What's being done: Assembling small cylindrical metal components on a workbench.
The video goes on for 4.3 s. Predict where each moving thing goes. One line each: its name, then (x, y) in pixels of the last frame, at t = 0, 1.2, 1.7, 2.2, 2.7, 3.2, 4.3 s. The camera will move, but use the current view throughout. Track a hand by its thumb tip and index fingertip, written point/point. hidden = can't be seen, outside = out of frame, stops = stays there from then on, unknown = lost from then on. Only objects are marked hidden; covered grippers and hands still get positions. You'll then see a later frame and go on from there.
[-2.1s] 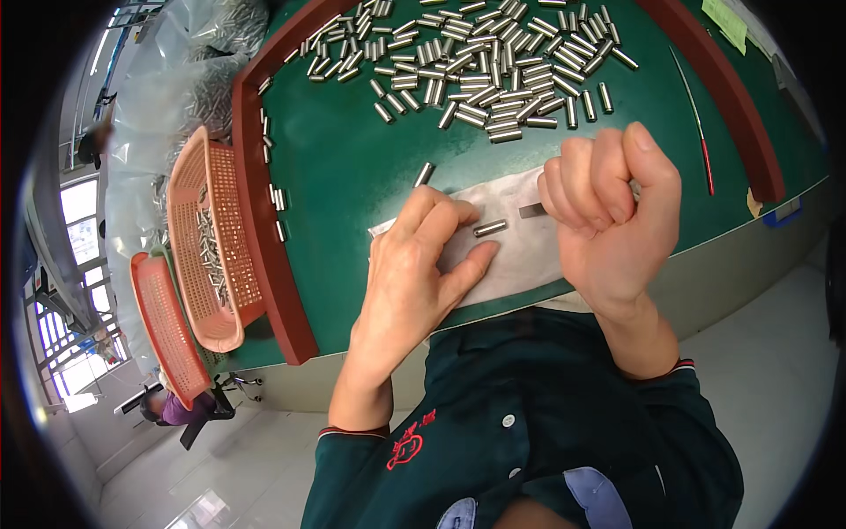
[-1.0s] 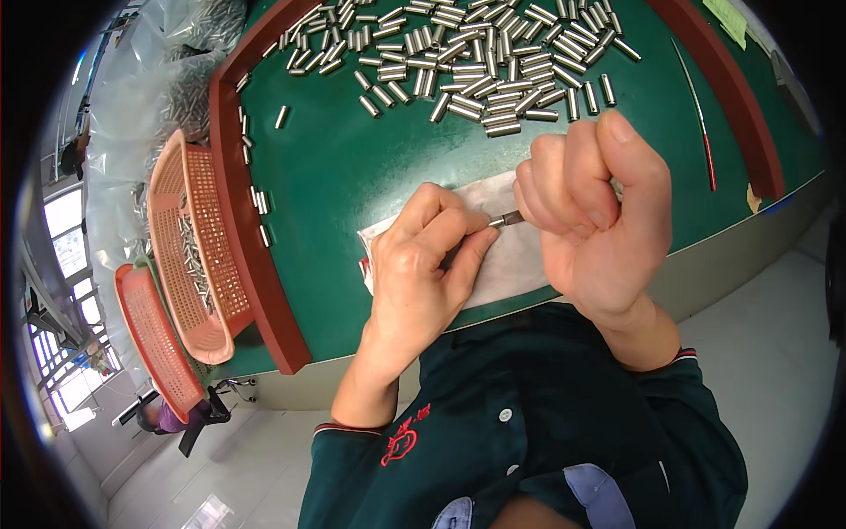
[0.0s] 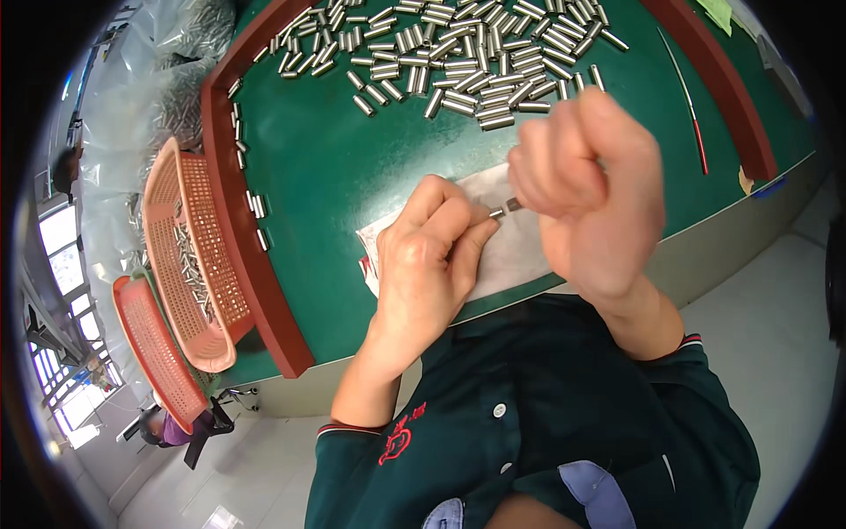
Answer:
flat metal scraper tool: (514, 204) (549, 202) (541, 204) (521, 203) (511, 205) (502, 204) (528, 212)
small steel cylinder: (434, 103) (437, 136) (465, 203) (489, 215) (489, 216) (489, 218) (375, 233)
left hand: (481, 225)/(474, 224) (414, 157)/(408, 149) (480, 202)/(442, 205) (476, 227)/(467, 221) (476, 229)/(470, 224) (477, 233)/(467, 233) (330, 173)/(369, 184)
right hand: (587, 93)/(593, 189) (623, 117)/(619, 205) (629, 110)/(621, 199) (601, 92)/(607, 186) (585, 91)/(598, 185) (581, 96)/(586, 200) (617, 123)/(617, 204)

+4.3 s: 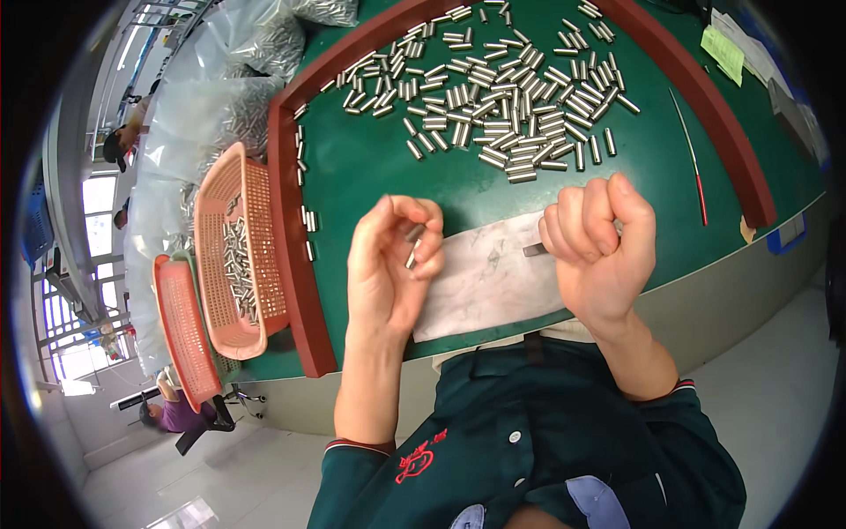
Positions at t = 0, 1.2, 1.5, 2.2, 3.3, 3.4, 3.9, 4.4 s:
flat metal scraper tool: (534, 250) (517, 242) (515, 242) hidden (518, 242) (516, 242) (504, 237) (519, 245)
small steel cylinder: (415, 149) (504, 255) (504, 256) (505, 258) (506, 255) stops
left hand: (382, 203)/(412, 217) (489, 268)/(479, 267) (488, 268)/(479, 268) (492, 271)/(483, 271) (492, 266)/(480, 268) stops
right hand: (610, 177)/(610, 246) (584, 156)/(591, 231) (577, 153)/(585, 230) (550, 176)/(557, 256) (574, 155)/(582, 229) (568, 159)/(578, 230) (564, 158)/(572, 239) (566, 155)/(574, 229)

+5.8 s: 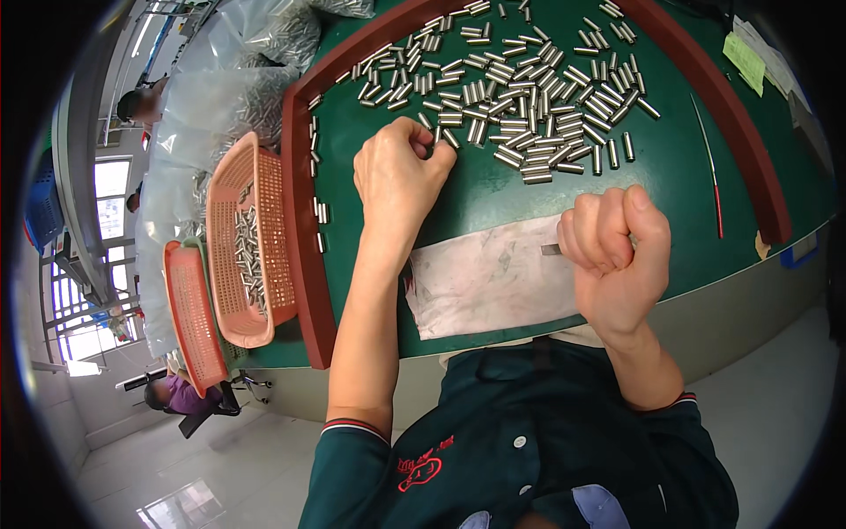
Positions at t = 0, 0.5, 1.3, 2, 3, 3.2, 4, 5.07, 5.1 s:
flat metal scraper tool: (550, 249) (551, 242) (533, 256) hidden (523, 263) (527, 262) (536, 260) (521, 273) (520, 273)
small steel cylinder: (449, 138) (514, 266) (521, 265) (521, 270) (507, 260) stops
small steel cylinder: (438, 135) (457, 143) (457, 143) (457, 143) (363, 205) (352, 213) (503, 276) (513, 276) (514, 276)
left hand: (431, 148)/(421, 150) (496, 279)/(495, 265) (509, 275)/(506, 269) (512, 283)/(507, 275) (333, 207)/(338, 194) (348, 215)/(351, 196) (485, 287)/(478, 283) (499, 289)/(491, 283) (500, 289)/(491, 283)
right hand: (626, 190)/(621, 257) (648, 171)/(636, 247) (607, 169)/(606, 246) (572, 201)/(575, 282) (578, 185)/(591, 254) (580, 179)/(588, 251) (620, 180)/(617, 259) (596, 192)/(593, 271) (593, 191)/(592, 271)

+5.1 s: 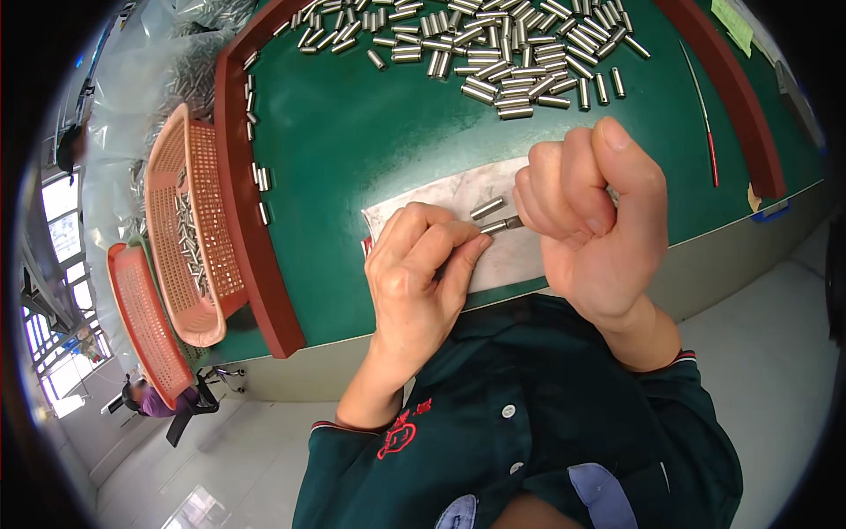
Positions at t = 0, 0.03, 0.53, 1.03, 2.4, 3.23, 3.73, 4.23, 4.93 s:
flat metal scraper tool: (514, 222) (513, 222) (530, 213) (545, 206) (544, 210) (529, 191) (524, 187) hidden hidden
small steel cylinder: (375, 60) (375, 60) (375, 60) (375, 60) hidden (504, 204) (503, 204) (504, 210) (496, 202)
left hand: (474, 244)/(465, 237) (475, 244)/(465, 237) (481, 248)/(469, 240) (474, 238)/(469, 215) (367, 59)/(354, 67) (487, 214)/(484, 206) (488, 216)/(483, 207) (489, 220)/(483, 214) (477, 209)/(472, 197)
right hand: (607, 122)/(603, 218) (603, 121)/(601, 218) (559, 151)/(560, 250) (642, 126)/(629, 212) (623, 141)/(623, 218) (620, 93)/(619, 179) (618, 88)/(615, 179) (589, 100)/(590, 210) (622, 134)/(612, 223)

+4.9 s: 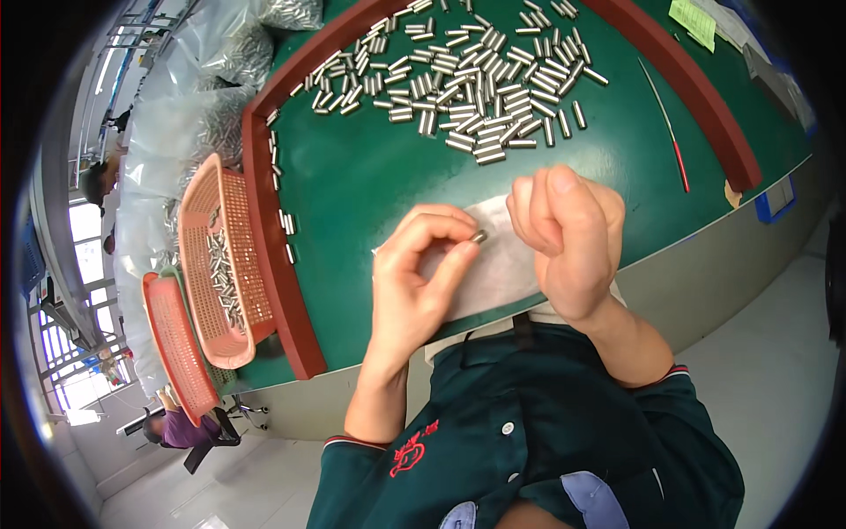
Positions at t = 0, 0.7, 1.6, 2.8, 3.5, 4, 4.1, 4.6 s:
flat metal scraper tool: hidden (519, 224) (494, 220) hidden (527, 223) (542, 223) (542, 224) (537, 228)
small steel cylinder: (459, 145) (460, 139) (486, 234) hidden hidden hidden hidden hidden
small steel cylinder: (490, 159) (490, 159) (490, 159) (490, 159) (490, 159) (489, 161) (479, 175) (447, 177)
small steel cylinder: (486, 151) (486, 151) (486, 151) (486, 151) (486, 151) (492, 154) (485, 168) (472, 155)
left hand: (463, 244)/(458, 234) (451, 168)/(449, 160) (476, 245)/(473, 235) (477, 245)/(473, 241) (434, 190)/(435, 205) (472, 171)/(479, 154) (457, 180)/(469, 165) (444, 184)/(422, 189)
right hand: (557, 165)/(563, 241) (575, 160)/(580, 232) (549, 123)/(562, 204) (506, 149)/(527, 230) (620, 154)/(613, 229) (618, 157)/(614, 228) (614, 159)/(612, 228) (607, 161)/(608, 231)

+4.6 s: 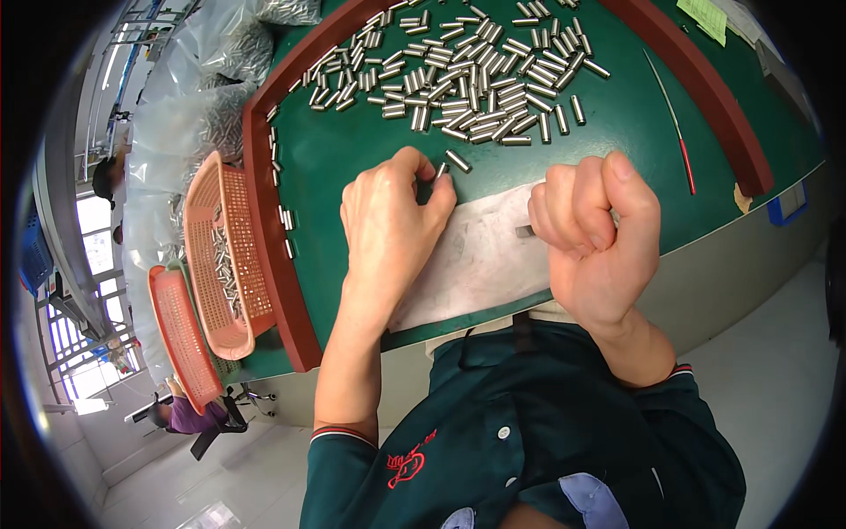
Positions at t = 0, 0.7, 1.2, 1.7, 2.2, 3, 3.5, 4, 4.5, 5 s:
flat metal scraper tool: (525, 231) (488, 231) (462, 230) (483, 229) (504, 227) (508, 224) (476, 223) (465, 224) stops
small steel cylinder: (440, 173) (469, 240) (469, 241) (467, 245) (464, 237) hidden hidden hidden hidden hidden
small steel cylinder: (457, 160) (457, 160) (457, 160) (457, 160) (457, 160) (456, 151) (473, 235) stops
left hand: (439, 180)/(416, 185) (457, 254)/(447, 249) (461, 253)/(451, 254) (462, 257)/(452, 260) (456, 243)/(446, 245) (445, 161)/(431, 167) (460, 250)/(450, 240) (464, 246)/(454, 246) stops

